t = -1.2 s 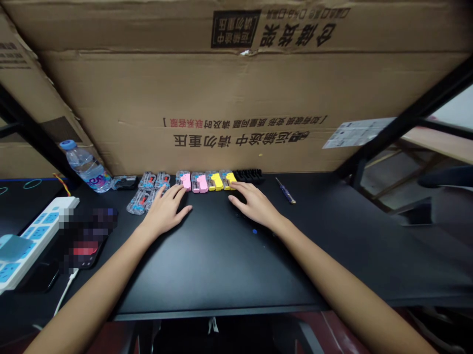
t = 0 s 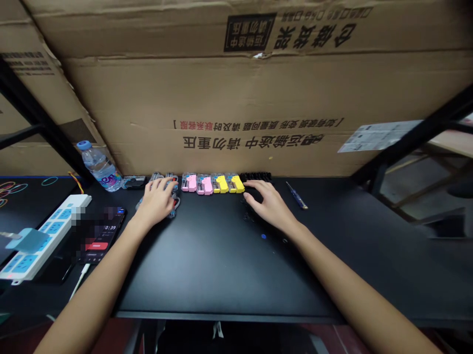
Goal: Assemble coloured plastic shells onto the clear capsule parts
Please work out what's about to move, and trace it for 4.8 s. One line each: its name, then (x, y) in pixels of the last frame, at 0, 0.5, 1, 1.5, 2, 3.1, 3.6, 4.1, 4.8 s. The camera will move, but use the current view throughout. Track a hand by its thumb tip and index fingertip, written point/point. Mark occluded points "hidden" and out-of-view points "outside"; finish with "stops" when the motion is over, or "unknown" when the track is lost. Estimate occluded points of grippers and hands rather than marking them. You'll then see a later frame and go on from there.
clear capsule part with red and blue insides: (174, 206) (198, 229) (199, 226) (200, 225) (199, 226) hidden (199, 221) (198, 222) hidden
left hand: (170, 197)/(180, 186) (199, 222)/(203, 226) (205, 216)/(205, 218) (202, 215)/(204, 218) (203, 215)/(204, 219) (220, 240)/(217, 208) (212, 233)/(214, 208) (215, 234)/(214, 209) (219, 239)/(217, 211)
right hand: (246, 194)/(242, 185) (264, 189)/(254, 179) (253, 193)/(249, 183) (250, 191)/(251, 189) (251, 192)/(252, 190) (235, 202)/(231, 201) (226, 214)/(222, 216) (225, 217)/(218, 215) (217, 217)/(218, 212)

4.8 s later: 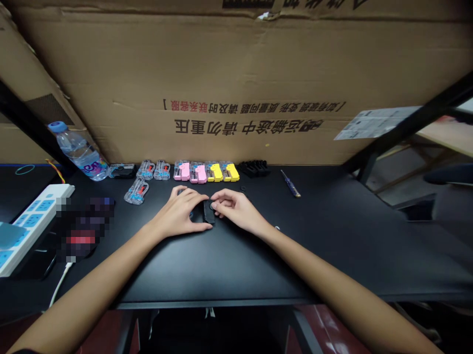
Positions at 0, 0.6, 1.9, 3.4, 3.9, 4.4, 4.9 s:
left hand: (212, 227)/(211, 200) (211, 229)/(212, 200) (209, 219)/(210, 190) (209, 221)/(209, 196) stops
right hand: (210, 206)/(211, 201) (209, 206)/(213, 199) (212, 205)/(212, 209) (236, 193)/(236, 194) (236, 193)/(236, 192) (214, 203)/(213, 201) (206, 210)/(208, 205)

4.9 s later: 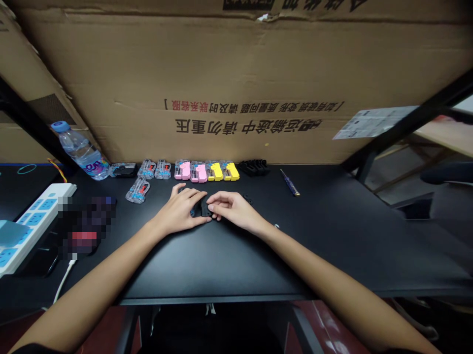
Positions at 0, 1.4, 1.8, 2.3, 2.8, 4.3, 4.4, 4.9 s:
clear capsule part with red and blue insides: (193, 210) (192, 210) (187, 206) (186, 205) (192, 202) (199, 191) stops
black plastic shell: (205, 206) (206, 206) (211, 202) (207, 202) (215, 195) (211, 202) stops
left hand: (211, 218)/(209, 196) (211, 218)/(211, 191) (190, 189)/(195, 186) (185, 191)/(187, 183) (199, 218)/(203, 189) (204, 207)/(197, 178) stops
right hand: (206, 208)/(208, 204) (208, 205)/(214, 201) (218, 195)/(216, 200) (218, 202)/(210, 197) (223, 193)/(218, 191) (212, 202)/(208, 195) stops

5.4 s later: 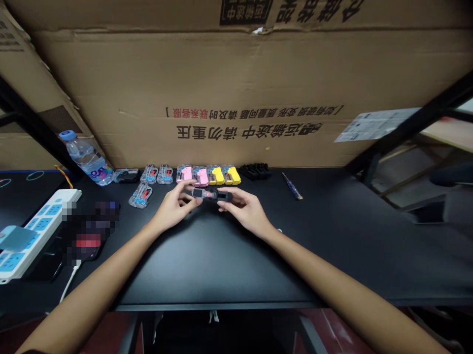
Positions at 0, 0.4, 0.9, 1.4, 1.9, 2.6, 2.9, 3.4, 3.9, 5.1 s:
clear capsule part with red and blue insides: (202, 194) (205, 194) (207, 193) (205, 192) (200, 194) (217, 175) (224, 171) stops
black plastic shell: (224, 197) (223, 194) (213, 200) (212, 197) (212, 198) (224, 177) (231, 172) stops
clear capsule part with red and blue insides: (140, 196) (140, 196) (140, 196) (140, 196) (140, 196) (140, 196) (140, 196) (140, 196) (140, 196) (185, 210)
left hand: (202, 199)/(198, 184) (202, 198)/(199, 184) (207, 205)/(203, 190) (207, 205)/(202, 184) (209, 207)/(196, 177) (201, 196)/(188, 169) (200, 198)/(187, 165) (202, 208)/(207, 185) (204, 209)/(209, 189) (193, 198)/(185, 205)
right hand: (219, 202)/(216, 189) (228, 199)/(216, 186) (214, 206)/(211, 203) (217, 201)/(217, 187) (214, 203)/(220, 194) (229, 185)/(226, 181) (233, 176)/(233, 175) (232, 176)/(230, 173) (232, 180)/(237, 173) (260, 175)/(255, 173)

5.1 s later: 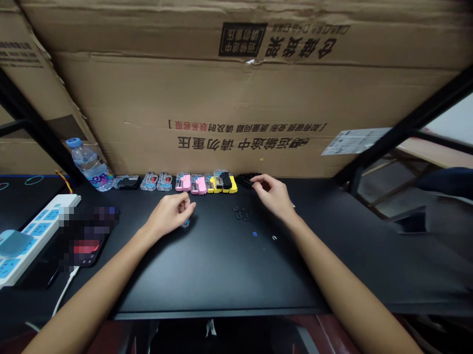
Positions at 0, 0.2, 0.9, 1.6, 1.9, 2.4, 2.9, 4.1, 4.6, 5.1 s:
clear capsule part with red and blue insides: (185, 215) (187, 214) (196, 216) (198, 216) (198, 220) (198, 218) (198, 219) (199, 221) (196, 217) (198, 216)
black plastic shell: hidden hidden (255, 191) (209, 213) (209, 219) (208, 219) (208, 218) (210, 221) (209, 215) (210, 212)
left hand: (191, 205)/(184, 211) (187, 210)/(180, 214) (200, 217)/(190, 220) (214, 230)/(210, 202) (211, 235)/(209, 210) (211, 234)/(208, 209) (211, 234)/(209, 208) (214, 237)/(213, 209) (214, 230)/(211, 204) (212, 226)/(212, 195)
right hand: (255, 184)/(250, 182) (253, 187)/(248, 178) (251, 193)/(254, 194) (209, 216)/(211, 204) (236, 198)/(235, 202) (227, 209)/(223, 211) (220, 216)/(222, 216) (211, 215)/(215, 209) (220, 216)/(211, 208) (214, 217)/(212, 214)

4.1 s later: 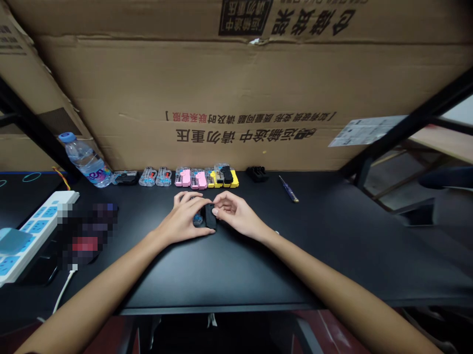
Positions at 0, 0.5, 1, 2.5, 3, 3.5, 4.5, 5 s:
left hand: (214, 233)/(213, 205) (214, 225)/(211, 200) (212, 222)/(212, 191) (211, 225)/(209, 201) stops
right hand: (210, 211)/(215, 205) (221, 211)/(211, 204) (214, 213)/(212, 209) (240, 202)/(239, 199) (220, 213)/(219, 213) (212, 217)/(215, 212) (213, 216)/(215, 207) (216, 209)/(214, 209)

